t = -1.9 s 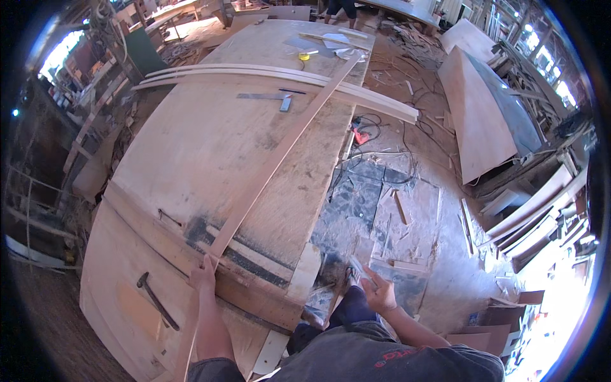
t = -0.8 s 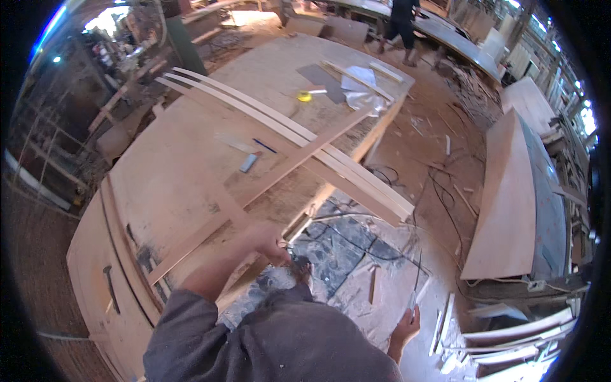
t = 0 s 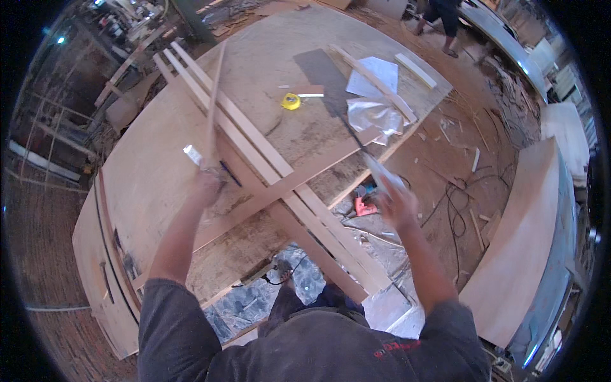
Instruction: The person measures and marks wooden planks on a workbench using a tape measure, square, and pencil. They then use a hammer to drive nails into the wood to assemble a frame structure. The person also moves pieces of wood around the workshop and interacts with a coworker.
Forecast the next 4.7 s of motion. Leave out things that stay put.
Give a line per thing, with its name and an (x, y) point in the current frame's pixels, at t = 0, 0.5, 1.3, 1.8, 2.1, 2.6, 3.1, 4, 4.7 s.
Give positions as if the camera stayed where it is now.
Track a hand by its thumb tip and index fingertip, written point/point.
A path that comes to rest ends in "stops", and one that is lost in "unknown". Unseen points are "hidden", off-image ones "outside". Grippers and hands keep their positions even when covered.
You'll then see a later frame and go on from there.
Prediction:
long brown plywood strip: (265, 197) (265, 197) (168, 284) (188, 280) (168, 290) (146, 285) (159, 260) (185, 281) (146, 326)
short plywood offcut strip: (213, 115) (218, 128) (218, 128) (218, 128) (218, 128) (216, 118) (295, 125) (277, 129) (277, 129)
long pale wood strip: (258, 162) (258, 162) (258, 162) (258, 162) (258, 162) (258, 162) (258, 162) (239, 123) (196, 128)
long pale wood strip: (269, 153) (269, 153) (269, 153) (269, 153) (269, 153) (269, 153) (269, 153) (243, 117) (215, 127)
white-handled hand saw: (374, 167) (325, 97) stops
left hand: (215, 189)/(213, 179) (254, 269)/(246, 263) (157, 290)/(159, 287) (152, 322)/(155, 320) (154, 347)/(156, 343) (174, 370)/(176, 366) (160, 339)/(162, 335) (173, 334)/(175, 329) (161, 336)/(162, 334)
right hand: (385, 195)/(383, 174) (323, 188)/(312, 173) (337, 233)/(345, 216) (296, 250)/(298, 245) (224, 228)/(227, 221) (202, 204)/(205, 200) (357, 209)/(363, 202) (350, 237)/(355, 229) (366, 233)/(373, 227)

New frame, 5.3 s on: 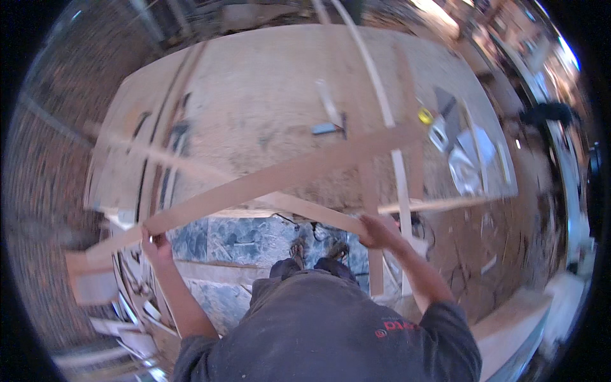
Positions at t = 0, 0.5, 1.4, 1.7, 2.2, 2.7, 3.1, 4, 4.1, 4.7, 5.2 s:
long brown plywood strip: (258, 183) (266, 181) (287, 185) (288, 183) (252, 160) (268, 169) (279, 180) (241, 187) (240, 190) (284, 185) (291, 186)
long pale wood strip: (243, 186) (290, 195) (282, 193) (282, 193) (282, 193) (271, 184) (266, 192) (225, 197) (225, 199) (264, 195) (263, 193)
left hand: (143, 226)/(149, 222) (166, 209)/(171, 207) (208, 173)/(214, 176) (194, 177)/(200, 178) (172, 192)/(177, 189) (181, 182)/(187, 181) (205, 182)/(209, 180) (216, 197)/(211, 175) (214, 201)/(210, 187) (207, 199)/(207, 182) (204, 198)/(204, 183)
right hand: (361, 237)/(362, 222) (356, 201)/(362, 190) (412, 198)/(420, 194) (411, 192)/(420, 186) (392, 194)/(400, 182) (392, 191)/(399, 181) (404, 180)/(413, 180) (414, 191)/(415, 189) (411, 188)/(412, 187) (407, 194)/(407, 175) (403, 193)/(403, 181)

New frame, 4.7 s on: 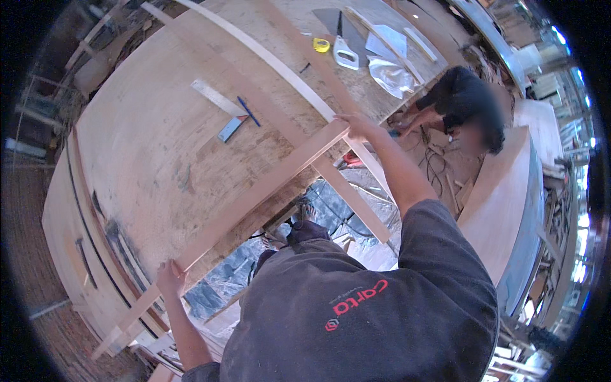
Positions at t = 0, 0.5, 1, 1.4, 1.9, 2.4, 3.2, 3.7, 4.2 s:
long brown plywood strip: (234, 212) (240, 207) (239, 208) (243, 204) (249, 200) (227, 219) (227, 218) stops
long pale wood strip: (224, 229) (222, 227) (220, 228) (223, 224) (230, 217) (212, 240) (209, 240) (210, 238) (216, 239)
left hand: (185, 275)/(172, 262) (182, 276)/(171, 264) (183, 275)/(171, 261) (183, 271)/(172, 263) (186, 261)/(176, 255) (187, 271)/(177, 263) (185, 274)/(173, 264) (185, 274)/(174, 263) (196, 255)/(182, 256)
right hand: (347, 131)/(336, 114) (343, 132)/(335, 121) (341, 129)/(338, 117) (339, 131)/(338, 120) (347, 125)/(355, 115) (340, 127)/(344, 123) (340, 123)/(344, 121) (340, 126)/(342, 122) (341, 121)/(342, 114)

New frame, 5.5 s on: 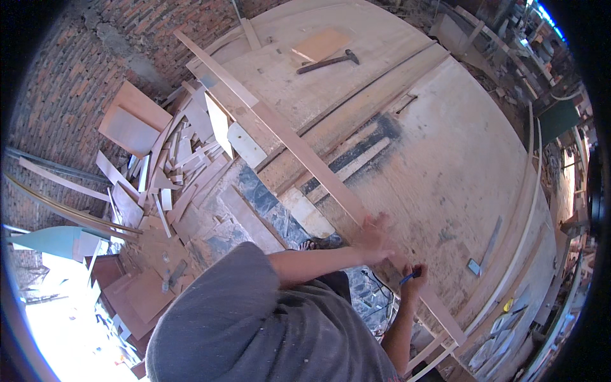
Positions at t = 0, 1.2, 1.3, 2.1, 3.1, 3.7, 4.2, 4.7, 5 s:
long brown plywood strip: (355, 210) (294, 139) (292, 137) (281, 131) (341, 126) (437, 177) (472, 251) (442, 247) (442, 247)
long pale wood strip: (320, 175) (266, 113) (268, 114) (273, 117) (294, 151) (338, 207) (368, 232) (365, 225) (357, 210)
blue pen: (411, 276) (299, 83) (280, 75) (254, 66) (343, 138) (435, 170) (472, 256) (489, 270) (495, 276)
left hand: (392, 250)/(395, 226) (274, 118)/(276, 116) (274, 118)/(276, 116) (277, 121)/(278, 119) (252, 119)/(264, 106) (263, 137)/(268, 125) (315, 192)/(321, 176) (317, 191)/(326, 173) (314, 183)/(325, 164)
right hand: (409, 266)/(415, 268) (317, 118)/(320, 121) (302, 109)/(306, 113) (278, 93)/(282, 93) (358, 173)/(373, 155) (430, 192)/(433, 175) (460, 257)/(470, 243) (471, 266)/(476, 271) (484, 270)/(485, 274)

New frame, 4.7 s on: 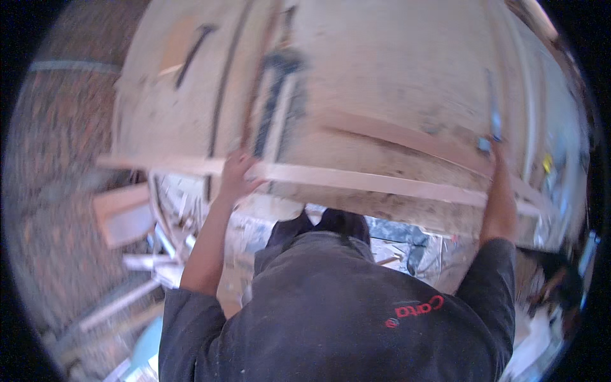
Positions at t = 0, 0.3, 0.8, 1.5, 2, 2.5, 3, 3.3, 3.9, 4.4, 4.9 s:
long pale wood strip: (329, 178) (309, 173) (279, 164) stops
metal try square with blue handle: (495, 119) (502, 111) (310, 116) (220, 178) (235, 176) (234, 176) (235, 176) (234, 177) (235, 181) (237, 176) (253, 197)
blue pen: (503, 135) (516, 133) (371, 165) (246, 211) (246, 209) (243, 212) (244, 211) (244, 213) (263, 181) (255, 219) (277, 239)
left hand: (263, 183)/(255, 163) (253, 181)/(246, 158) (266, 180)/(259, 132) (231, 145)/(233, 135) (240, 169)/(245, 146) (239, 168)/(245, 146) (240, 168)/(246, 146) (240, 168)/(246, 147) (240, 168)/(245, 147) (242, 168)/(247, 147) (243, 168)/(246, 142)
right hand: (483, 131)/(492, 133) (500, 127)/(503, 130) (349, 143)/(354, 142) (242, 200)/(261, 193) (244, 198)/(263, 192) (242, 200)/(261, 194) (242, 200)/(261, 194) (247, 199)/(265, 194) (259, 170)/(265, 166) (251, 209)/(266, 207) (266, 231)/(281, 225)

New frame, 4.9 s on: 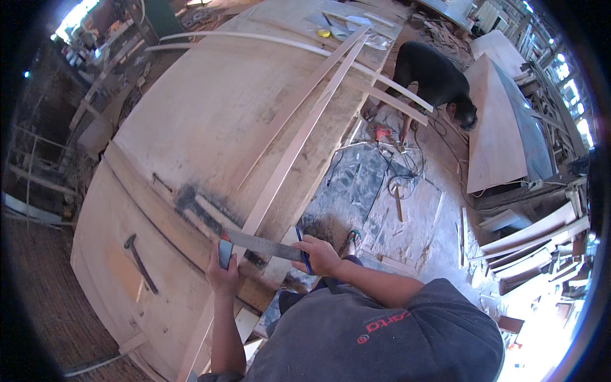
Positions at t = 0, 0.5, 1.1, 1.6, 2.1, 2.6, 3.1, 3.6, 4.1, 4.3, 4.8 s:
white-handled hand saw: (336, 31) (336, 31) (336, 31) (336, 31) (335, 30) (325, 18) (374, 73) (407, 101) (442, 116) (450, 117) (444, 134)
metal try square with blue handle: (253, 244) (342, 183) (285, 96) (275, 73) stops
blue pen: (304, 250) (402, 186) (414, 149) (370, 78) (319, 51) stops
left hand: (236, 257)/(218, 242) (307, 204)/(294, 193) (277, 125)/(272, 125) (279, 99)/(275, 102) (301, 140)/(290, 138) (317, 137)/(311, 135) (310, 54)/(296, 44) (503, 32)/(514, 4) (543, 60)/(555, 64) (546, 63)/(555, 67) (535, 39)/(541, 43)
right hand: (297, 262)/(296, 247) (390, 185)/(389, 177) (408, 159)/(410, 165) (373, 91)/(370, 87) (331, 44)/(331, 41) (332, 26)/(332, 21) (379, 94)/(377, 90) (413, 130)/(410, 125) (444, 141)/(442, 135) (451, 142)/(449, 135) (444, 155)/(444, 151)

